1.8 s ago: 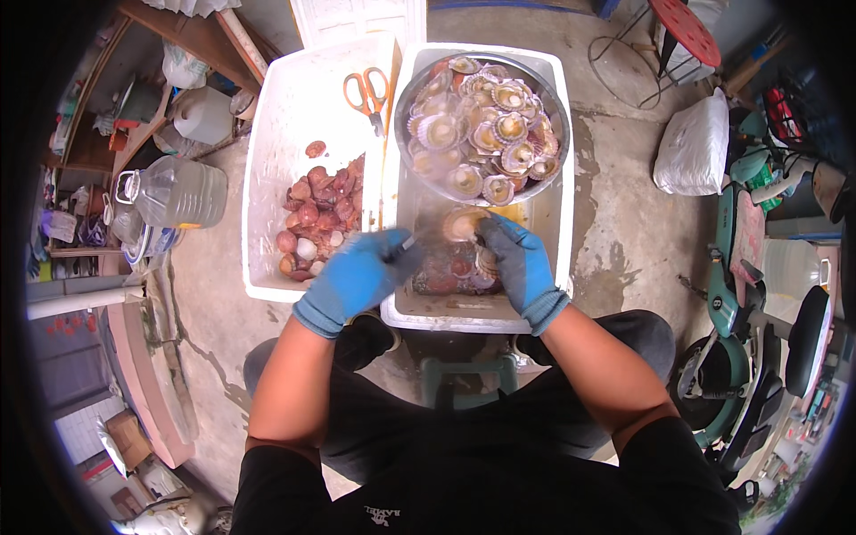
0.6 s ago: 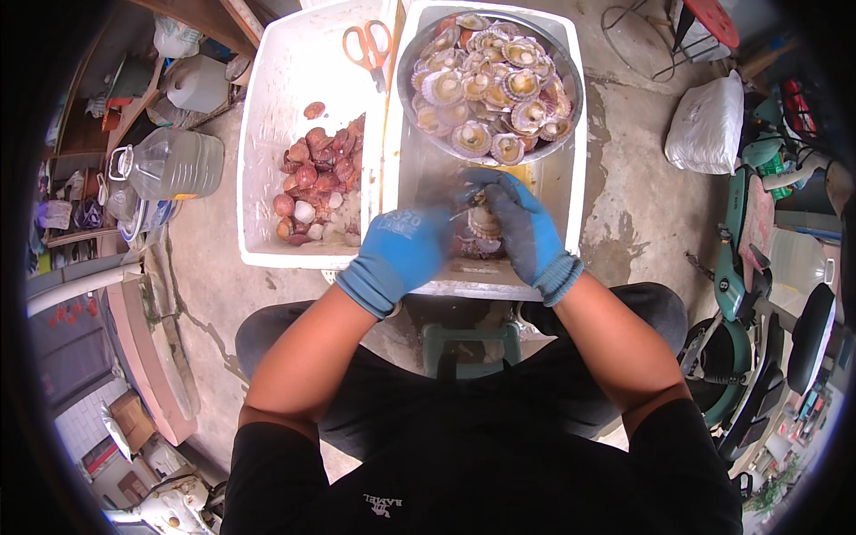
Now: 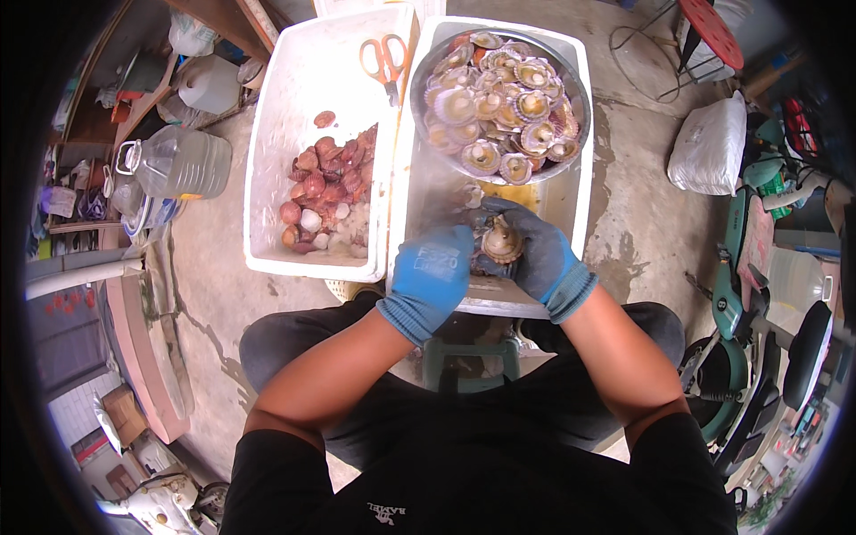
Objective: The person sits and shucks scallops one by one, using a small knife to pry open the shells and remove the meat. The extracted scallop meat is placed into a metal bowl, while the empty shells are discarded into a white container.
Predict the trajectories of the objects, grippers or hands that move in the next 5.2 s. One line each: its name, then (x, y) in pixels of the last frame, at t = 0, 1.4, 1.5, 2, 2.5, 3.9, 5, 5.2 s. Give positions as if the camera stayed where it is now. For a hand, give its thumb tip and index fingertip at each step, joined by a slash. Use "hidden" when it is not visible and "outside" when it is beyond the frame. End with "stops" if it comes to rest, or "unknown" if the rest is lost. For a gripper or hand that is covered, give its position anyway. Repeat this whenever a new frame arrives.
small shucking knife: (475, 254) (461, 239) (462, 239) (467, 242) (461, 232) hidden hidden hidden
left hand: (461, 256)/(455, 242) (445, 254)/(441, 248) (445, 253)/(442, 248) (446, 261)/(443, 251) (446, 254)/(440, 242) (406, 268)/(399, 272) (398, 181)/(415, 179) (302, 167)/(306, 167)
right hand: (502, 217)/(480, 200) (495, 220)/(475, 207) (496, 218)/(476, 207) (486, 236)/(479, 211) (502, 218)/(475, 199) (479, 214)/(469, 199) (473, 238)/(458, 228) (466, 262)/(452, 255)

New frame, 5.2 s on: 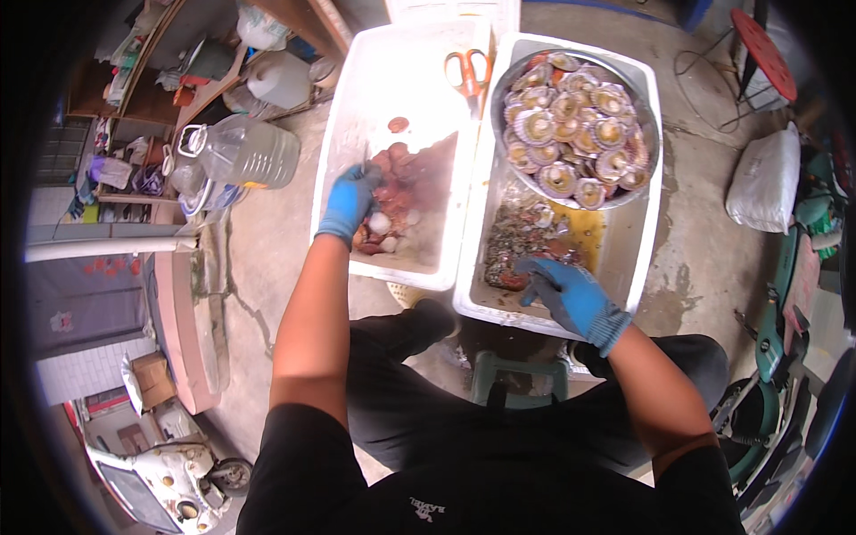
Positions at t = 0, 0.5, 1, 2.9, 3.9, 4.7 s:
small shucking knife: hidden hidden (410, 184) (554, 260) hidden (544, 247)
scallop: hidden hidden (411, 221) (580, 247) (561, 261) (565, 263)
left hand: (379, 171)/(382, 171) (396, 209)/(404, 198) (409, 204)/(412, 207) (546, 284)/(548, 267) (520, 219)/(519, 216) (538, 270)/(532, 262)
right hand: (536, 282)/(523, 273) (529, 291)/(524, 277) (517, 301)/(513, 276) (609, 226)/(581, 211) (582, 281)/(557, 215) (582, 239)/(566, 220)

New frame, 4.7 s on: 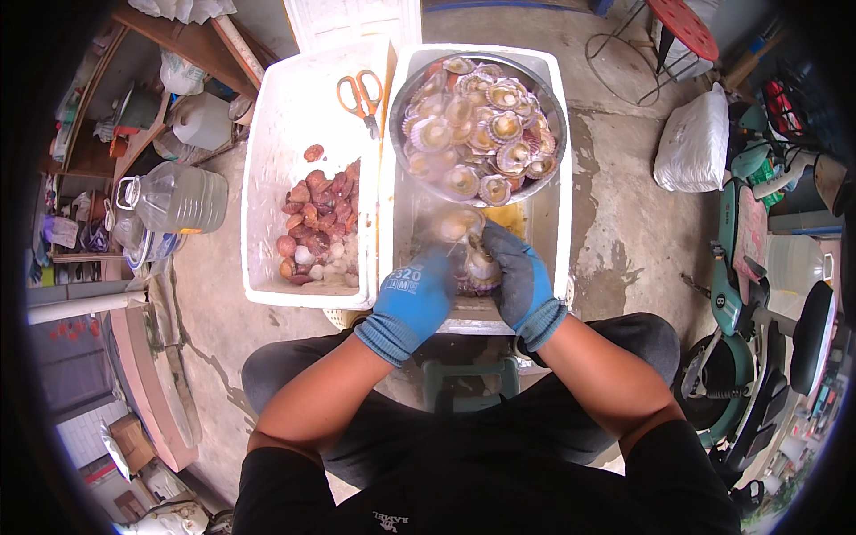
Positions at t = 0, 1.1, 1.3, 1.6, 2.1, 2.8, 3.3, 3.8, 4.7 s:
small shucking knife: (451, 250) (450, 246) (450, 245) (465, 260) (455, 266) (423, 248) hidden hidden hidden
scallop: (476, 262) (480, 263) (489, 249) (477, 259) (481, 268) (480, 279) (473, 289) (469, 188) (469, 188)
left hand: (448, 273)/(442, 267) (407, 216)/(423, 213) (446, 277)/(444, 267) (448, 285)/(452, 268) (442, 285)/(434, 276) (414, 263)/(406, 264) (409, 276)/(403, 277) (360, 247)/(355, 250) (350, 235)/(344, 226)
right hand: (487, 236)/(470, 220) (491, 228)/(461, 229) (501, 232)/(482, 219) (499, 231)/(461, 230) (483, 252)/(473, 234) (476, 265)/(460, 245) (470, 264)/(450, 264) (466, 228)/(439, 235) (441, 288)/(431, 276)

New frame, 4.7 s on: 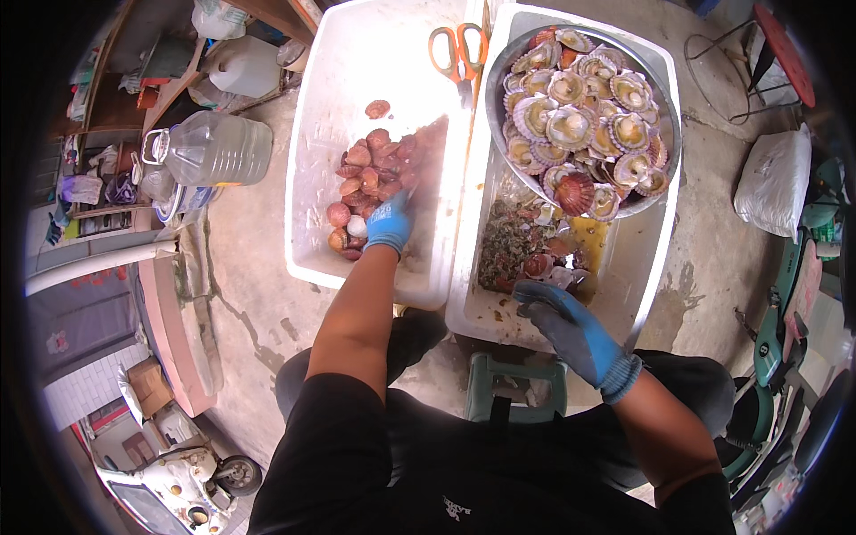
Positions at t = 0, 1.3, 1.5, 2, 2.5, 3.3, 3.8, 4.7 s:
small shucking knife: hidden hidden hidden hidden (578, 314) (573, 322) (556, 315) (573, 283)
scallop: hidden hidden (404, 218) (525, 294) (613, 280) (616, 289) (584, 297) (574, 293)
left hand: (413, 208)/(407, 196) (433, 187)/(426, 182) (407, 212)/(409, 208) (518, 293)/(534, 242) (557, 332)/(573, 310) (556, 340)/(572, 320) (552, 327)/(555, 309) (554, 320)/(553, 303)
right hand: (531, 311)/(519, 291) (516, 353)/(508, 322) (513, 355)/(503, 322) (544, 342)/(584, 268) (639, 243)/(586, 246) (638, 247)/(584, 258) (624, 262)/(572, 268) (599, 291)/(569, 255)

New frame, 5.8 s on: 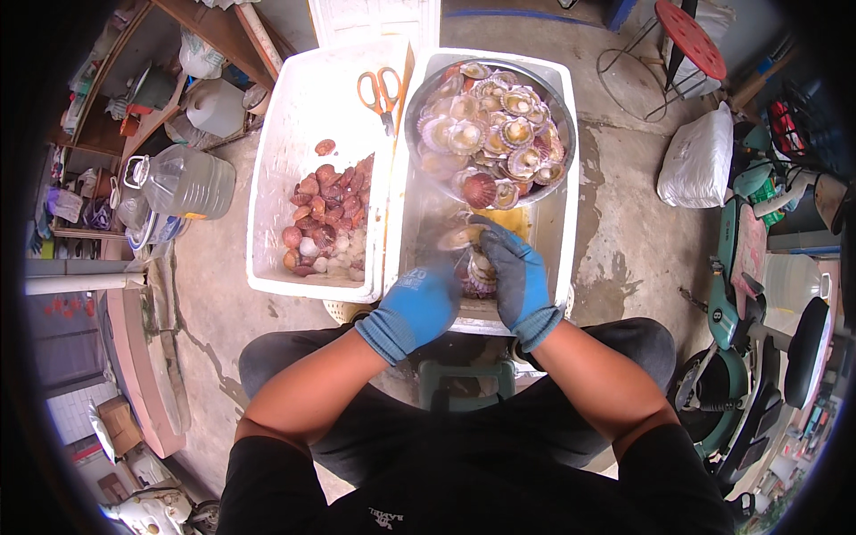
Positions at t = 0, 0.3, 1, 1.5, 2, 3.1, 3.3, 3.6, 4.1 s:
small shucking knife: (457, 261) (449, 254) (428, 238) (412, 226) (460, 263) (469, 257) (453, 256) (432, 233) (445, 169)
scallop: (477, 265) (481, 263) (486, 269) (488, 262) (480, 265) (475, 282) (469, 278) (470, 281) (478, 130)
left hand: (454, 281)/(445, 282) (434, 285)/(425, 276) (407, 226)/(398, 226) (432, 230)/(443, 234) (449, 278)/(445, 274) (458, 276)/(451, 264) (443, 278)/(439, 266) (425, 256)/(417, 253) (462, 195)/(475, 197)
right hand: (486, 241)/(473, 227) (493, 237)/(480, 224) (505, 224)/(466, 229) (503, 230)/(475, 231) (495, 234)/(468, 237) (470, 267)/(461, 268) (468, 273)/(455, 264) (472, 266)/(460, 255) (515, 231)/(481, 238)

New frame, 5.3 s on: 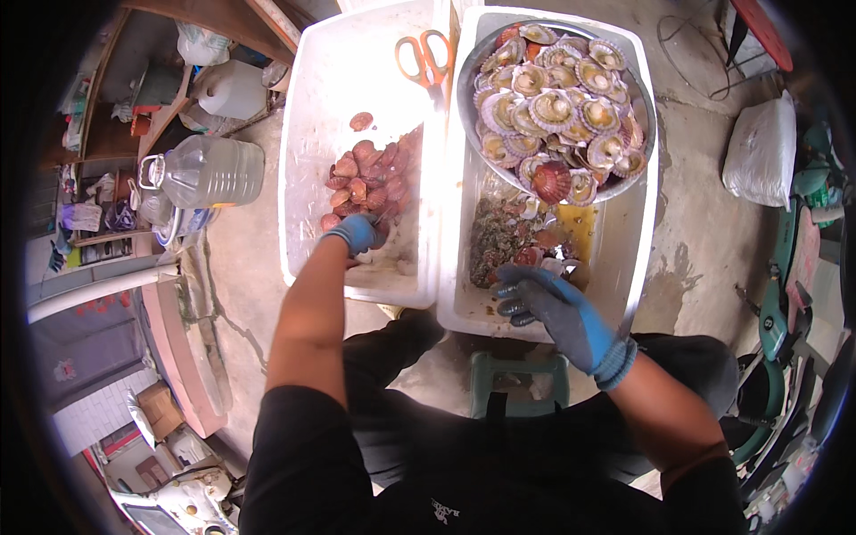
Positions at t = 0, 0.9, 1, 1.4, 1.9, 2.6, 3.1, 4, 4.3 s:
small shucking knife: hidden (558, 279) (556, 283) (555, 283) (543, 286) (538, 290) (551, 278) (446, 213) (426, 194)
scallop: (379, 234) (575, 252) (574, 252) (573, 255) (568, 258) (563, 284) (561, 267) (541, 307) (562, 280)
left hand: (381, 241)/(379, 235) (529, 311)/(539, 280) (529, 314)/(539, 284) (530, 314)/(538, 281) (527, 315)/(532, 301) (523, 312)/(532, 290) (537, 302)/(540, 281) (464, 222)/(465, 216) (449, 198)/(451, 196)
right hand: (525, 289)/(504, 276) (606, 221)/(567, 229) (605, 223)/(563, 233) (606, 224)/(563, 232) (587, 231)/(567, 228) (583, 256)/(553, 257) (588, 246)/(567, 216) (546, 278)/(518, 255) (594, 234)/(540, 237)

